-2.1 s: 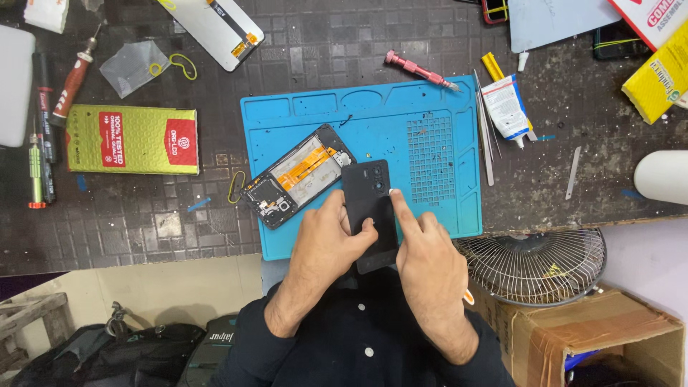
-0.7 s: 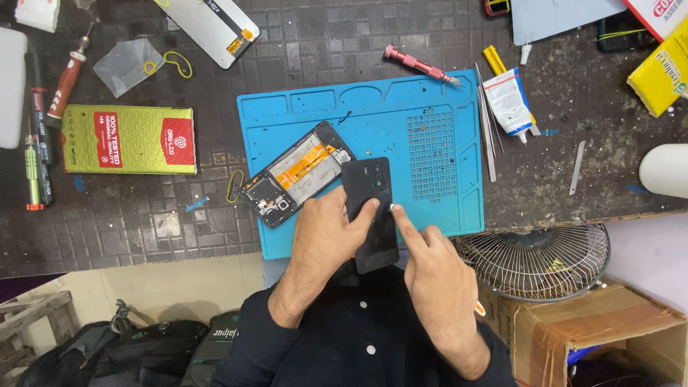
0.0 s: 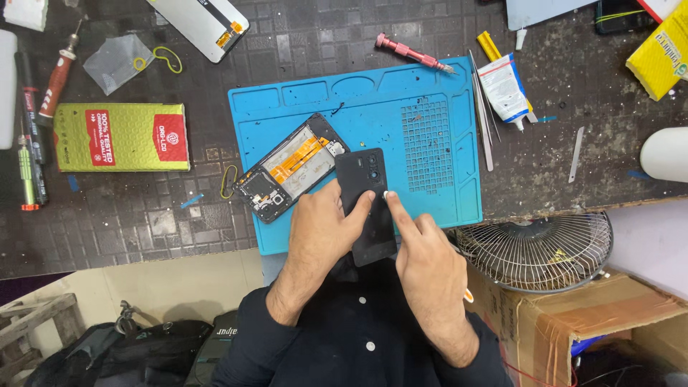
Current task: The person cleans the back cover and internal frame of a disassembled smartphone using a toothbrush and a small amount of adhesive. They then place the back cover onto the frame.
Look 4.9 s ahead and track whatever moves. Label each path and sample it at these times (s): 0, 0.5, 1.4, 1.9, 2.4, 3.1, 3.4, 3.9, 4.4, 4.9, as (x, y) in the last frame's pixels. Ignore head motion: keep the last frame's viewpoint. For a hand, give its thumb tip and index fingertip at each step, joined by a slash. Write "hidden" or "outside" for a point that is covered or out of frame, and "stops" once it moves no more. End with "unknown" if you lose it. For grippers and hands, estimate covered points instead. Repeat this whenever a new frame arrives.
white and orange toothbrush: (428, 247) (427, 259) (429, 320) (436, 241) (424, 211) (422, 230) (421, 220) (422, 224) (424, 231) (424, 239)
left hand: (371, 195)/(352, 201) (371, 194)/(347, 204) (371, 193)/(349, 208) (361, 195)/(351, 197) (358, 192)/(338, 212) stops
right hand: (406, 234)/(394, 193) (410, 250)/(396, 204) (416, 312)/(398, 264) (421, 231)/(411, 193) (404, 196)/(391, 156) (405, 225)/(390, 174) (403, 209)/(393, 167) (405, 219)/(398, 168) (402, 225)/(393, 174) (404, 229)/(390, 182)

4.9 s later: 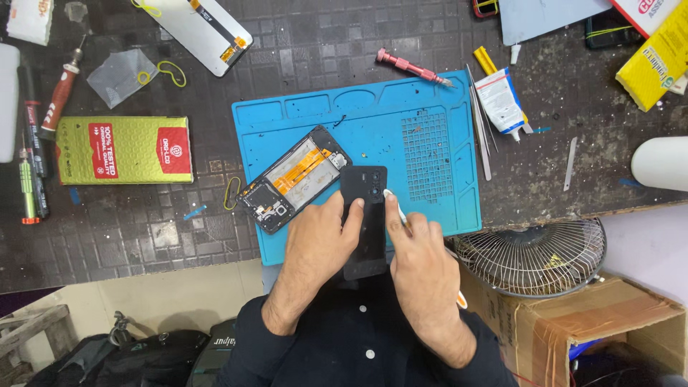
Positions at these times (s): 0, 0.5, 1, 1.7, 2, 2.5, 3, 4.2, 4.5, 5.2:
white and orange toothbrush: (424, 248) (423, 240) (425, 231) (424, 243) (424, 240) (422, 245) (420, 215) (426, 249) (426, 248) (425, 238)
right hand: (404, 238)/(389, 192) (405, 230)/(391, 188) (405, 220)/(390, 176) (403, 235)/(391, 185) (403, 238)/(390, 185) (401, 239)/(389, 190) (402, 209)/(389, 164) (407, 238)/(390, 191) (407, 241)/(388, 192) (402, 234)/(387, 184)

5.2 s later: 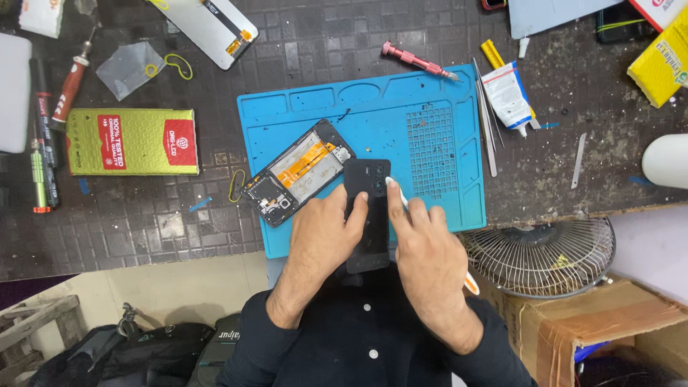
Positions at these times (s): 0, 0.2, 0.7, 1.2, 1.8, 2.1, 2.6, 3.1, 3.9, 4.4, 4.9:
white and orange toothbrush: (430, 235) (432, 245) (430, 239) (428, 246) (428, 252) (428, 246) (430, 242) (430, 234) (425, 251) (429, 250) (431, 246)
right hand: (408, 231)/(394, 180) (412, 238)/(394, 191) (410, 239)/(395, 186) (408, 233)/(396, 188) (408, 239)/(395, 193) (410, 237)/(396, 189) (410, 233)/(396, 187) (409, 236)/(397, 182) (407, 239)/(391, 191) (407, 235)/(393, 192) (410, 242)/(396, 197)

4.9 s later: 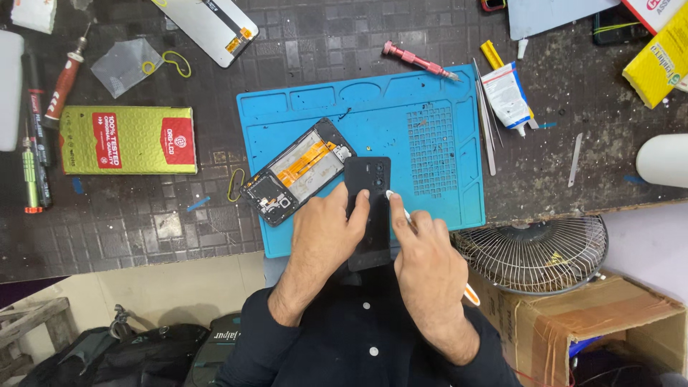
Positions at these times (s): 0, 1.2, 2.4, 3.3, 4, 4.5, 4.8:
white and orange toothbrush: (431, 247) (429, 245) (431, 242) (428, 240) (433, 264) (444, 245) (419, 222)
left hand: (365, 194)/(349, 209) (366, 197)/(354, 205) (367, 197)/(355, 207) (367, 195)/(355, 204) (367, 195)/(351, 208) (366, 199)/(354, 208) (365, 207)/(359, 192)
right hand: (411, 243)/(397, 198) (409, 240)/(396, 196) (412, 239)/(400, 193) (406, 236)/(398, 189) (411, 259)/(396, 212) (419, 224)/(434, 215) (385, 205)/(398, 200)

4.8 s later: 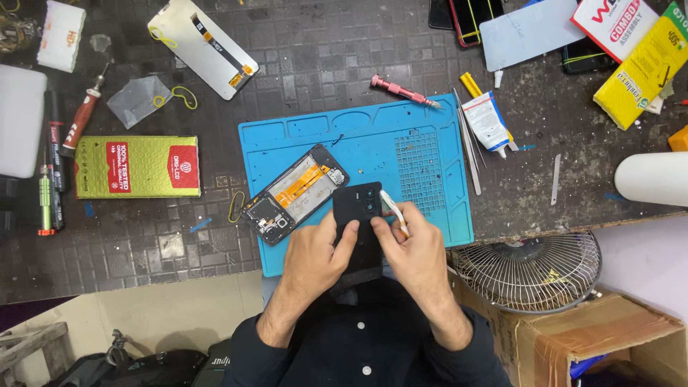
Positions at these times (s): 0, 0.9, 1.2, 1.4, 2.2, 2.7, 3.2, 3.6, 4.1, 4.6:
black phone back cover: (358, 234) (356, 236) (355, 235) (356, 236) (363, 235) (374, 228) (391, 205) (397, 200) (390, 204) (391, 204)
white and orange toothbrush: (409, 236) (452, 216) (407, 244) (405, 246) (410, 234) (417, 229) (433, 211) stops
left hand: (356, 224)/(350, 210) (349, 221)/(348, 219) (350, 220)/(347, 218) (351, 221)/(348, 217) (338, 218)/(342, 240) (342, 217)/(341, 225) (362, 253)/(350, 251) (355, 246)/(352, 244) (349, 244)/(349, 241) (351, 237)/(347, 244)
right hand: (375, 221)/(388, 217) (430, 203)/(442, 197) (374, 232)/(385, 229) (378, 227)/(383, 230) (391, 216)/(399, 230) (402, 212)/(402, 224) (422, 198)/(416, 207) (426, 198)/(419, 208) (418, 201)/(414, 206) (419, 199)/(415, 205)

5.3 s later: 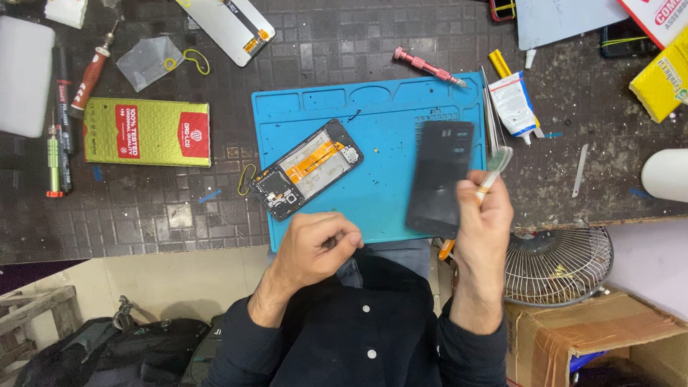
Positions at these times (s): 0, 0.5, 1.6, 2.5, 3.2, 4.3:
black phone back cover: (441, 180) (521, 169) (531, 175) stops
white and orange toothbrush: (476, 201) (554, 214) (425, 240) (427, 238) (438, 234) (450, 232)
phone frame with orange flex cables: (306, 170) (305, 176) (362, 182) (365, 182) (363, 182) (359, 185)
left hand: (358, 235)/(356, 241) (309, 215)/(267, 160) (356, 223)/(343, 163) (359, 222)/(345, 163) (356, 222)/(342, 166) (352, 225)/(345, 170)
right hand: (463, 182)/(466, 175) (549, 200)/(572, 177) (412, 247)/(406, 210) (412, 247)/(404, 207) (425, 245)/(415, 203) (439, 229)/(430, 191)

